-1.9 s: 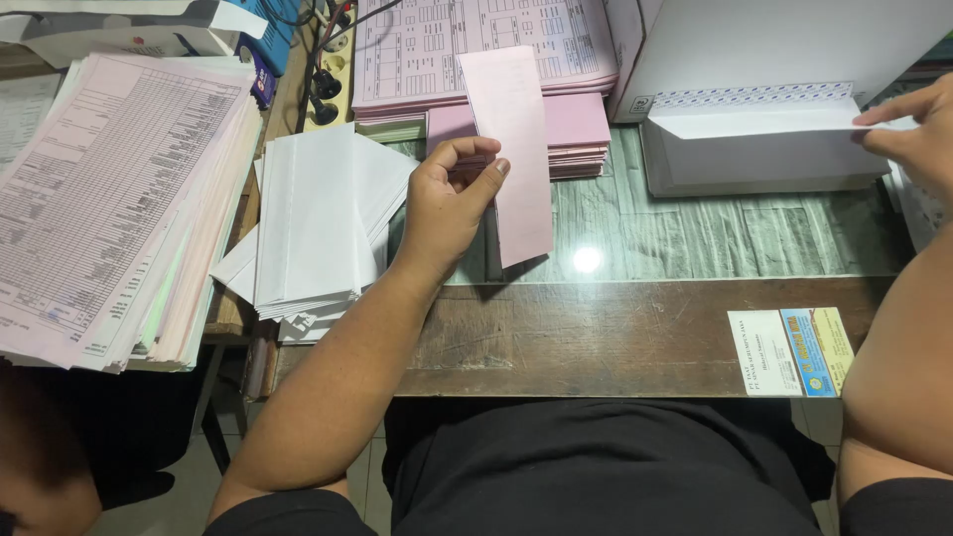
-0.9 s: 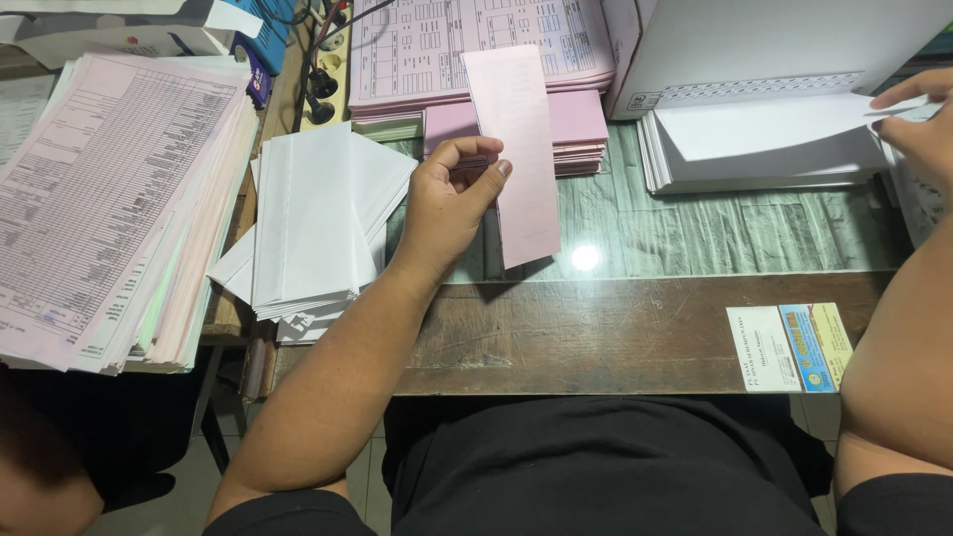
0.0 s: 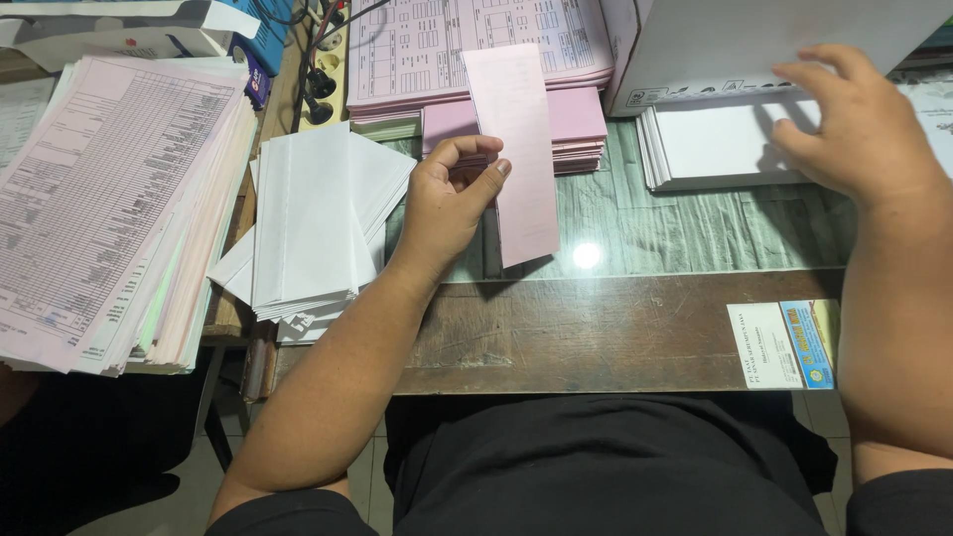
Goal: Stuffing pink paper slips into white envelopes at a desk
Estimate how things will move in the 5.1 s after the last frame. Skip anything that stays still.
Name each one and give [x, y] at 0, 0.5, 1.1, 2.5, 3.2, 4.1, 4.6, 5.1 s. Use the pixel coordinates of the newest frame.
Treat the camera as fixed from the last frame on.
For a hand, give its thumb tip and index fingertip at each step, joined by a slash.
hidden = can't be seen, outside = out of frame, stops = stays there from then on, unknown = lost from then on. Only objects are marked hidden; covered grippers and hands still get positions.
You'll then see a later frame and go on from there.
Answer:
plain folded pink slip: [514, 153] [518, 159] [490, 108] [457, 132] stops
white envelope: [304, 214] [304, 214] [304, 214] [311, 206] [600, 159] [585, 207] [574, 197] [569, 188]
left hand: [505, 166]/[499, 149] [509, 175]/[484, 154] [533, 191]/[518, 165] [336, 220]/[340, 198] [593, 245]/[600, 232] [551, 212]/[542, 201] [548, 195]/[553, 191] [535, 193]/[537, 185]
right hand: [781, 125]/[779, 69] [635, 178]/[621, 121] [574, 166]/[543, 83] [594, 281]/[560, 234] [596, 275]/[577, 223] [624, 193]/[589, 195] [629, 181]/[624, 185] [617, 192]/[620, 176]

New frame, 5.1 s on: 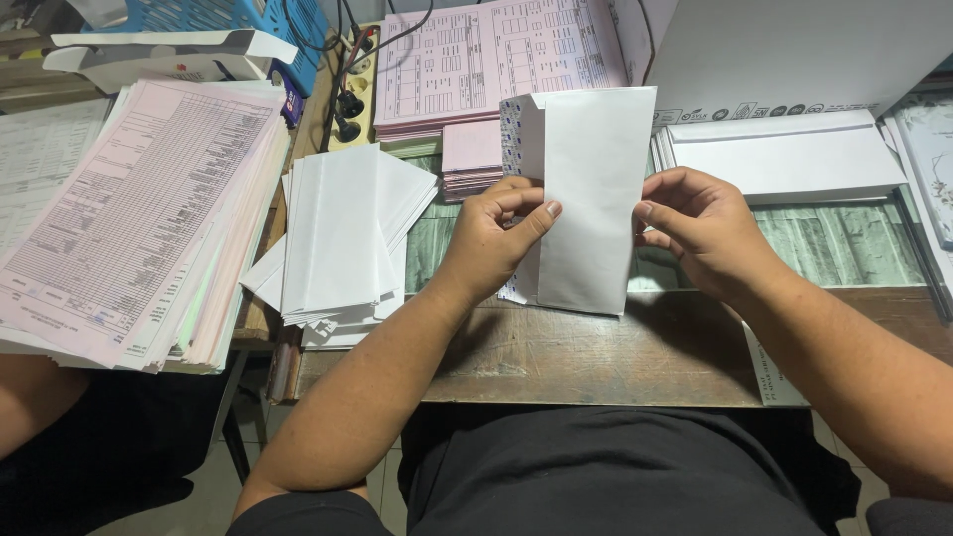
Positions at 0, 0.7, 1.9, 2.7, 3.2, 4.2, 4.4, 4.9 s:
white envelope: [587, 201] [598, 199] [811, 90] [775, 135] [769, 156] stops
folded pink slip with printed form: hidden [546, 257] [514, 196] [514, 200] [517, 199] [522, 207] [523, 207] [535, 188]
left hand: [554, 206]/[556, 198] [550, 215]/[556, 195] [500, 178]/[489, 145] [506, 183]/[497, 149] [508, 184]/[499, 145] [515, 188]/[515, 156] [516, 186]/[514, 156] [532, 191]/[526, 177]
right hand: [634, 206]/[637, 191] [647, 205]/[647, 189] [863, 117]/[861, 84] [835, 155]/[828, 150] [823, 196]/[807, 172] [735, 193]/[758, 111] [740, 156]/[751, 137] [586, 279]/[606, 140]

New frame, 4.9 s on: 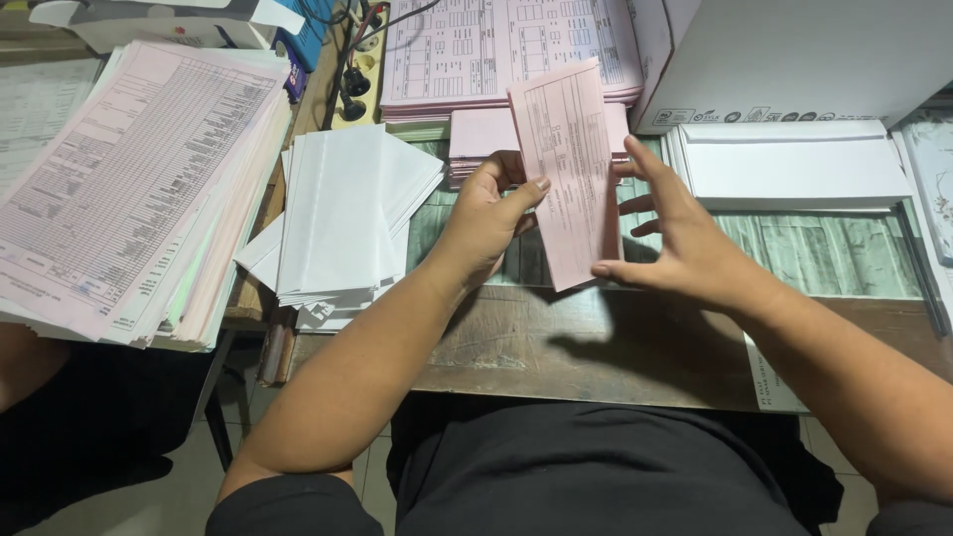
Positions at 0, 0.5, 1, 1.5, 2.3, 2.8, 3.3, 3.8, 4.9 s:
folded pink slip with printed form: [567, 174] [516, 139] [502, 117] [504, 129] [528, 124] stops
white envelope: [331, 210] [331, 210] [331, 210] [331, 210] [341, 190] [511, 114] [646, 173] [621, 204] [601, 200]
left hand: [544, 182]/[539, 168] [554, 176]/[552, 152] [585, 233]/[581, 223] [583, 245]/[586, 233] [365, 235]/[381, 205] [499, 179]/[519, 160] [634, 283]/[640, 200] [587, 213]/[575, 182] [568, 185]/[578, 198]
right hand: [597, 275]/[626, 133] [566, 226]/[532, 124] [540, 165]/[495, 112] [551, 166]/[521, 156] [609, 277]/[569, 241] [593, 263]/[563, 196] [643, 193]/[626, 214] [621, 187]/[609, 204] [638, 168]/[626, 179]

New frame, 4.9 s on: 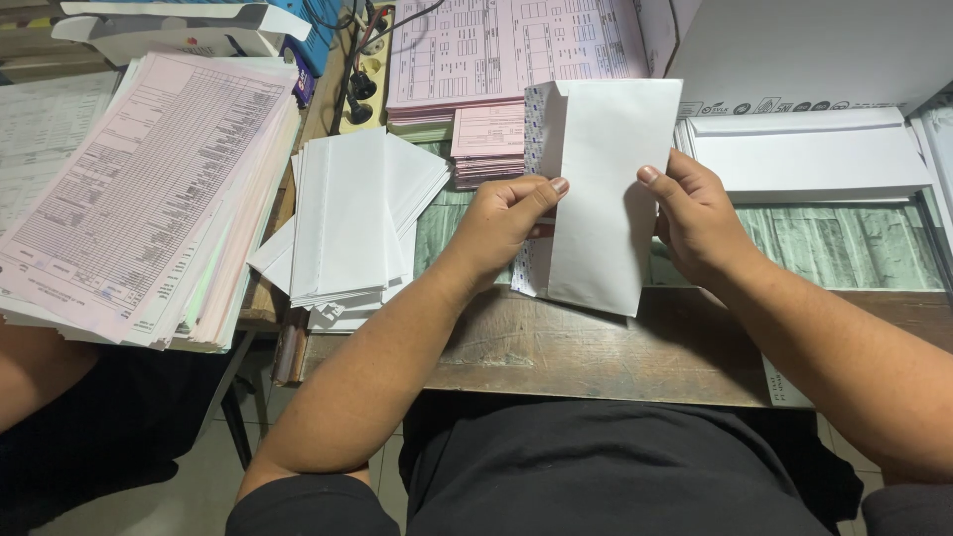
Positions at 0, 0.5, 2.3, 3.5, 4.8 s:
white envelope: [605, 195] [596, 178] [840, 95] [791, 152] [791, 152]
left hand: [571, 182]/[582, 194] [558, 201]/[571, 181] [547, 187]/[540, 164] [548, 189]/[544, 166] [485, 142]/[461, 117]
right hand: [642, 162]/[629, 173] [646, 169]/[633, 169] [884, 129]/[900, 107] [710, 154]/[740, 127] [669, 121]/[679, 116]

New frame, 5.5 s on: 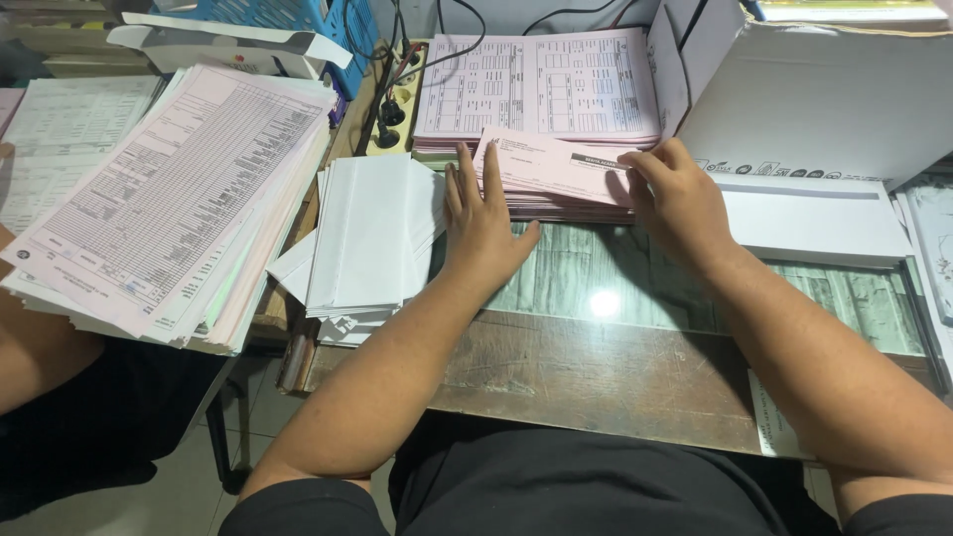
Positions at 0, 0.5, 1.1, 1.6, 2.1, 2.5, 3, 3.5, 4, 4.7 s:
white envelope: [359, 232] [359, 232] [359, 236] [537, 190] [661, 213] [667, 229] [644, 245] [643, 259] [640, 267] [622, 244]
left hand: [534, 232]/[492, 153] [523, 237]/[489, 152] [436, 250]/[431, 173] [536, 222]/[559, 204] [651, 351]/[670, 260] [614, 275]/[613, 212] [571, 241]/[585, 207] [594, 265]/[596, 248] [607, 262]/[608, 272] [577, 230]/[585, 240]
right hand: [628, 177]/[619, 162] [608, 211]/[591, 192] [607, 226]/[585, 199] [593, 259]/[569, 229] [665, 251]/[661, 274] [680, 261]/[671, 244] [656, 268]/[654, 245] [660, 252]/[656, 240] [653, 249]/[647, 249] [677, 245]/[686, 221]

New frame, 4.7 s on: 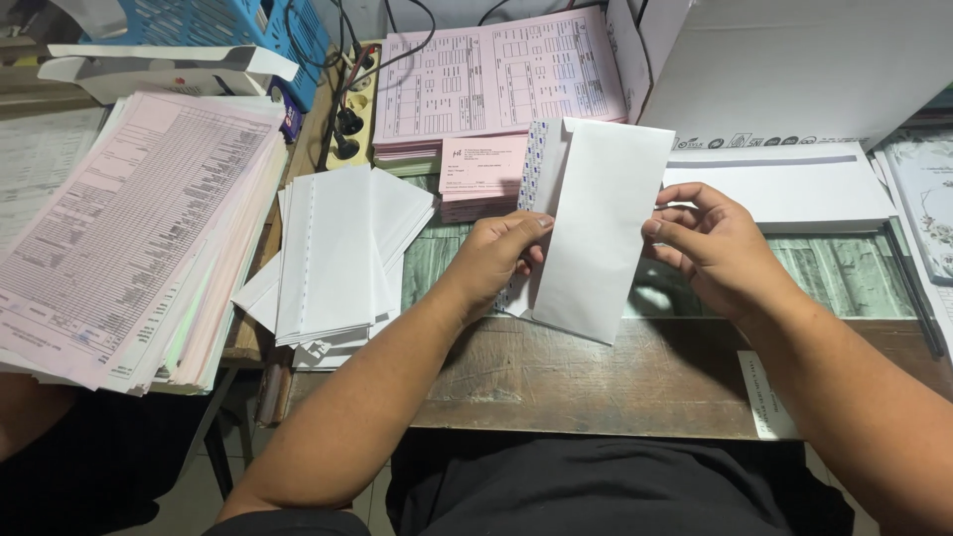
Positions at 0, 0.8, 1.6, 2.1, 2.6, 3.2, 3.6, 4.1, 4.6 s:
white envelope: [593, 231] [833, 138] [768, 170] [807, 114] [770, 156] [776, 184] stops
folded pink slip with faint print: hidden [551, 239] [560, 262] [561, 260] [563, 264] [561, 244] [583, 256] [585, 68] [523, 151]
left hand: [549, 220]/[560, 228] [531, 219]/[522, 201] [550, 232]/[550, 219] [551, 237]/[552, 222] [555, 237]/[558, 224] [547, 226]/[548, 216] [569, 243]/[569, 231] [462, 198]/[474, 234] [573, 277]/[546, 289]
right hand: [654, 224]/[662, 198] [912, 138]/[904, 116] [833, 203]/[826, 201] [856, 177]/[860, 162] [831, 193]/[808, 177] [716, 189]/[743, 136] [659, 229]/[658, 133] [644, 96]/[650, 76] [579, 143]/[588, 134]

